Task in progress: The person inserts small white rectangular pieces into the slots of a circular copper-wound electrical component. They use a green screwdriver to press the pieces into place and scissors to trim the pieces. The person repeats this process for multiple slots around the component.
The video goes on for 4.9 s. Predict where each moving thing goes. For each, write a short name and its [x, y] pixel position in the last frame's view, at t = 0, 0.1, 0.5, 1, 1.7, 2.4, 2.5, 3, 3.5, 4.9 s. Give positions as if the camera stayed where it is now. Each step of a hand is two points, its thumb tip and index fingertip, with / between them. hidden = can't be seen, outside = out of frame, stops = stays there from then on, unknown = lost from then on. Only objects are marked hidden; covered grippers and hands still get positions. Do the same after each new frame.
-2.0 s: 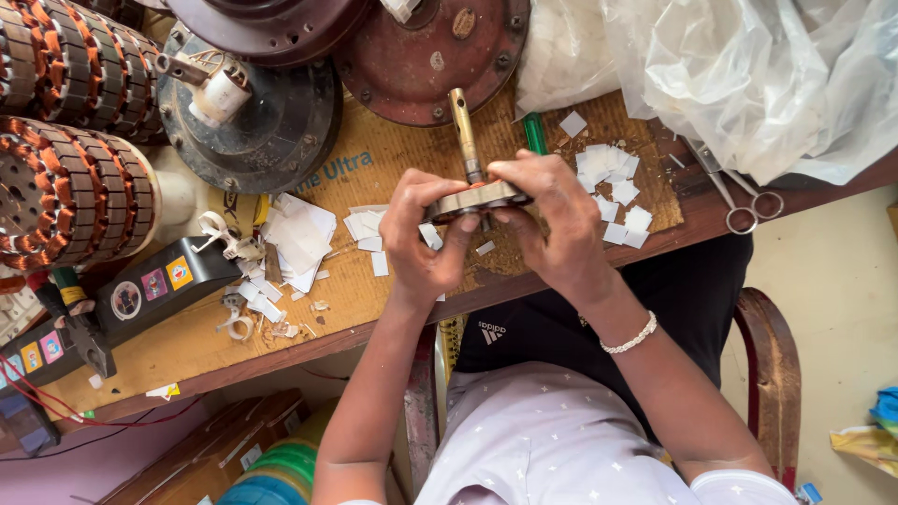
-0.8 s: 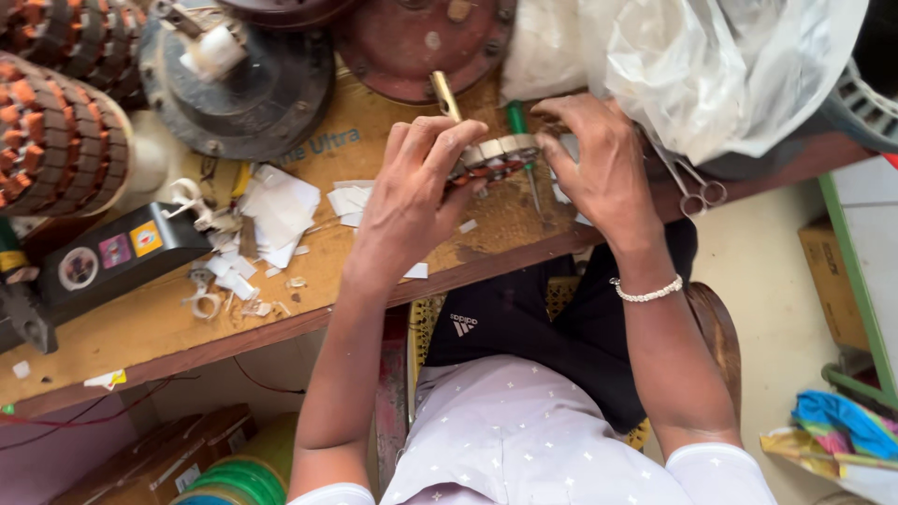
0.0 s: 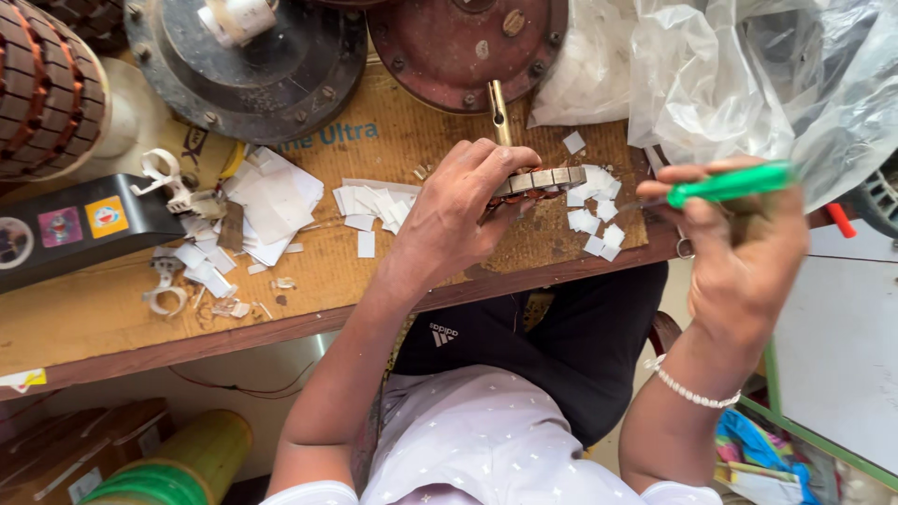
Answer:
green screwdriver: [709, 189] [727, 204] [592, 178] [579, 182] [595, 190] [592, 206] [606, 198] [648, 172] [596, 219] [697, 179]
left hand: [526, 207]/[535, 155] [529, 212]/[541, 156] [532, 205]/[526, 157] [532, 209]/[526, 159] [531, 206]/[527, 156] [530, 206]/[529, 164] [529, 202]/[528, 160] [532, 206]/[531, 157] [531, 195]/[550, 151] [536, 195]/[547, 141]
right hand: [686, 201]/[715, 171] [702, 216]/[739, 174] [578, 188]/[681, 139] [552, 201]/[659, 144] [583, 209]/[651, 169] [579, 223]/[636, 188] [599, 214]/[672, 169] [618, 181]/[701, 119] [558, 208]/[614, 189] [648, 180]/[691, 149]

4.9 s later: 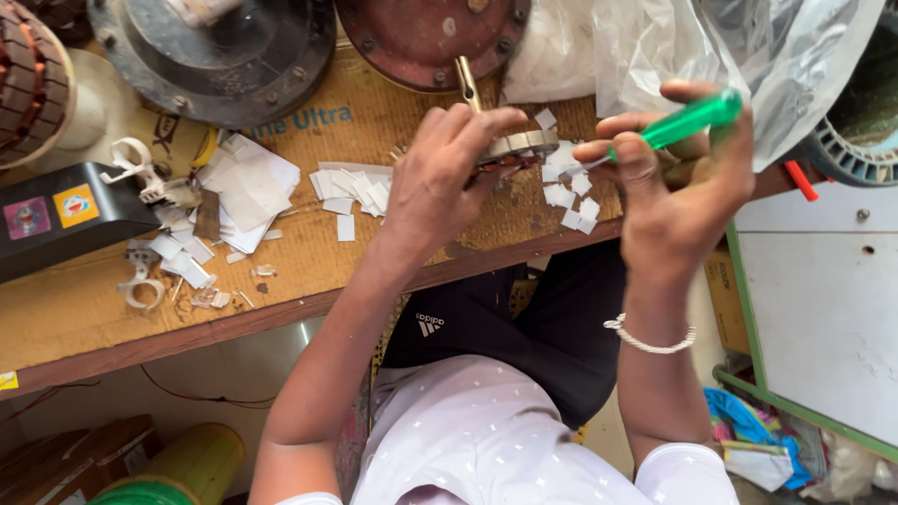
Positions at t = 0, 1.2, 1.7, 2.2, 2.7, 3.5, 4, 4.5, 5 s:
copper-wound stator with shaft: [505, 150] [534, 147] stops
green screwdriver: [662, 132] [560, 163] stops
small white rectangular piece: [585, 224] [585, 224] [611, 224] [581, 257] [551, 275] [460, 329] [472, 434] [509, 349] [545, 266]
small white rectangular piece: hidden [405, 263] [392, 225] [402, 208] stops
left hand: [514, 171]/[520, 114] [409, 276]/[390, 241] [386, 237]/[370, 212] [550, 287]/[552, 251] [540, 289]/[536, 277] [454, 330]/[462, 320] [477, 426]/[481, 410] [562, 391]/[570, 381] [532, 270]/[542, 258]
right hand: [617, 139]/[656, 107] [622, 249]/[624, 242] [596, 239]/[617, 208] [587, 255]/[602, 229] [555, 287]/[607, 233] [691, 308]/[678, 310] [689, 311]/[675, 308] [702, 273]/[690, 269] [677, 232]/[707, 191]

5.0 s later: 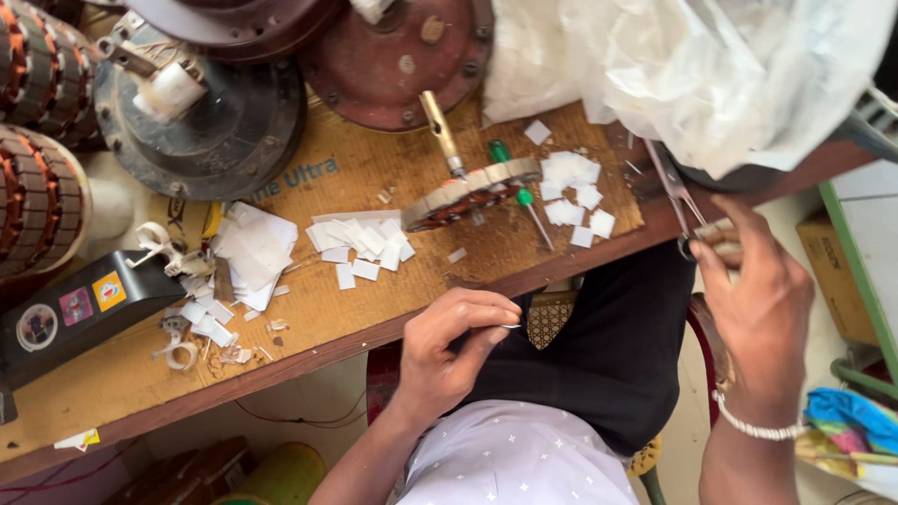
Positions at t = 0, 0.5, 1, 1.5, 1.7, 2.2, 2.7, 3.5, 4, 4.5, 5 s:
steel scissors: [675, 191] [614, 303] [544, 336] [543, 324] [544, 318] [548, 330] [547, 332] [595, 304] [575, 286] [547, 308] [545, 310]
small white rectangular piece: [511, 327] [538, 301] [527, 289] [524, 284] [525, 284] [532, 293] [528, 296] [522, 279] [537, 286] stops
left hand: [504, 328]/[508, 318] [529, 301]/[532, 287] [519, 285]/[522, 280] [518, 279]/[520, 274] [518, 279]/[520, 275] [521, 289]/[525, 282] [522, 291]/[523, 286] [518, 290]/[513, 255] [528, 285]/[532, 272] [519, 281]/[524, 267] [528, 283]/[530, 273]
right hand: [695, 249]/[721, 199] [581, 370]/[581, 338] [542, 412]/[521, 352] [538, 399]/[524, 347] [541, 389]/[527, 348] [547, 418]/[522, 348] [546, 413]/[526, 352] [566, 390]/[550, 317] [553, 379]/[532, 308] [539, 402]/[513, 335] [534, 400]/[513, 335]

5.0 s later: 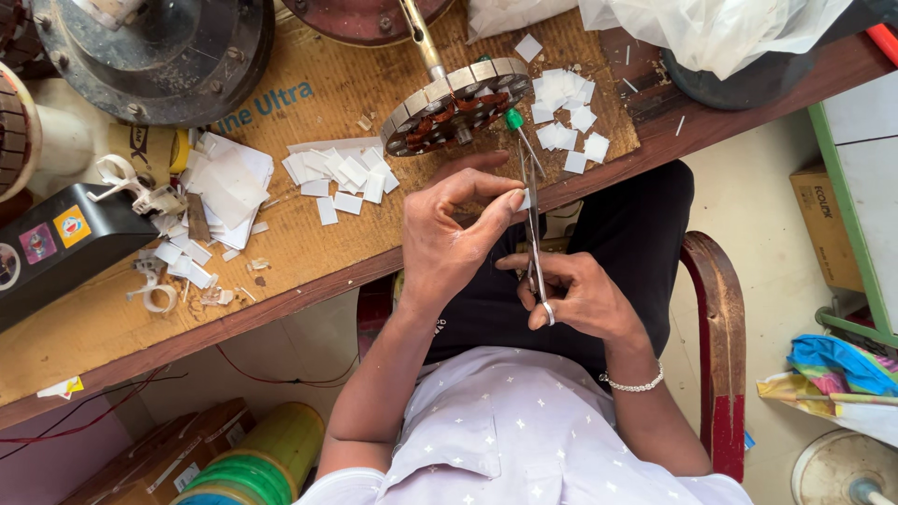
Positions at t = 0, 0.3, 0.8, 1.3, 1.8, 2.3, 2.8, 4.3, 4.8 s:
steel scissors: [535, 236] [536, 234] [632, 213] [666, 195] [644, 171] [547, 259] stops
small white rectangular piece: [523, 199] [525, 198] [499, 185] [536, 219] [548, 223] [525, 207] [517, 210] [524, 209] [526, 210]
left hand: [515, 196]/[517, 187] [518, 195]/[518, 188] [489, 187]/[494, 178] [528, 224]/[529, 217] [541, 223]/[535, 210] [515, 204]/[516, 195] [509, 205]/[512, 201] [514, 202]/[518, 196] [520, 203]/[522, 202]
right hand: [523, 325]/[503, 268] [522, 323]/[505, 265] [570, 300]/[548, 233] [550, 225]/[570, 188] [576, 233]/[565, 196] [548, 336]/[526, 284] stops

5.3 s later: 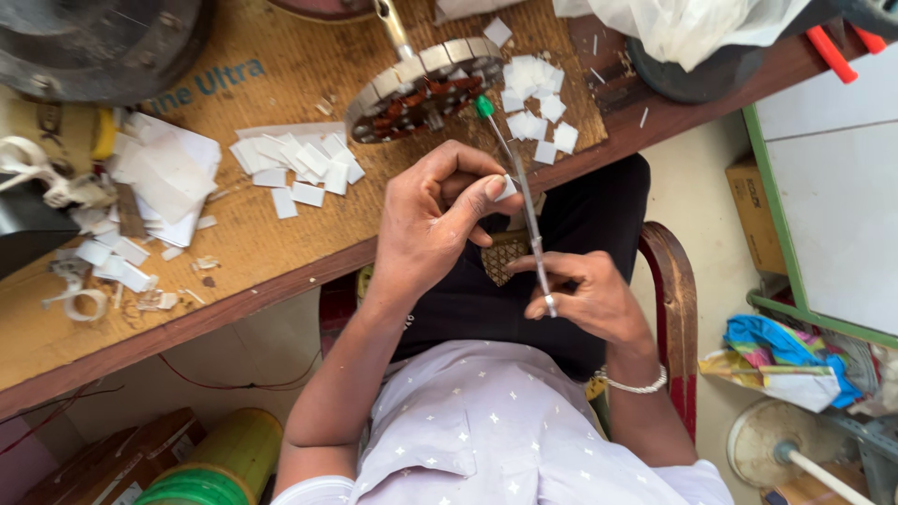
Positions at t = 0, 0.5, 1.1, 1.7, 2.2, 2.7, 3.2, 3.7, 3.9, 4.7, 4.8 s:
steel scissors: [535, 236] [619, 162] [534, 260] [534, 263] [537, 258] [637, 157] [608, 202] [640, 207] [649, 214] [514, 261] [515, 259]
small white rectangular piece: [505, 188] [473, 185] [508, 213] [512, 223] [519, 232] [490, 202] [496, 204] [539, 257] [544, 253] [500, 205] [501, 204]
left hand: [495, 181]/[497, 178] [459, 188]/[458, 177] [497, 208]/[503, 199] [506, 215]/[509, 213] [509, 224]/[509, 222] [478, 195]/[486, 188] [487, 213]/[489, 192] [539, 260]/[550, 258] [544, 263]/[549, 238] [488, 202]/[492, 194] [487, 203]/[491, 195]
right hand: [531, 306]/[520, 265] [617, 235]/[627, 182] [534, 342]/[510, 279] [544, 353]/[502, 281] [532, 349]/[512, 279] [628, 215]/[658, 171] [613, 267]/[610, 227] [559, 267]/[579, 226] [558, 260]/[587, 225] [513, 356]/[491, 288] [512, 355]/[492, 288]

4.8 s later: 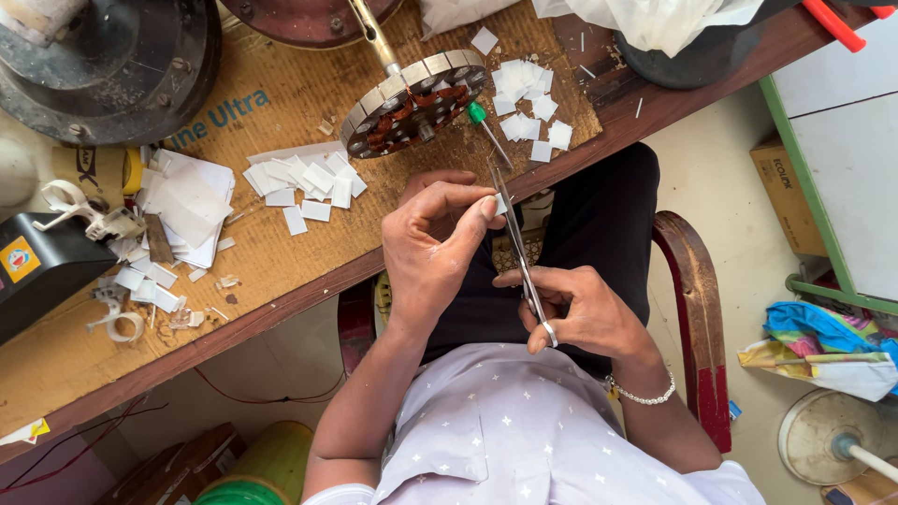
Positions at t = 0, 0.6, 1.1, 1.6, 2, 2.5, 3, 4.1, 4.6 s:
steel scissors: [521, 257] [536, 246] [663, 115] [696, 172] [638, 76] [612, 66] stops
small white rectangular piece: [500, 203] [497, 196] [453, 197] [429, 206] [442, 208] [445, 192] [450, 197] [495, 155] [470, 155]
left hand: [486, 204]/[490, 195] [486, 198]/[487, 189] [441, 203]/[444, 197] [417, 212]/[420, 200] [431, 212]/[434, 200] [434, 197]/[434, 187] [446, 211]/[453, 207] [485, 164]/[477, 148] [464, 157]/[454, 149]
right hand: [525, 352]/[503, 287] [534, 322]/[528, 286] [659, 181]/[701, 142] [707, 211]/[734, 195] [673, 124]/[688, 109] [451, 197]/[450, 176] [447, 202]/[447, 187] [502, 161]/[504, 141] [478, 161]/[482, 146]

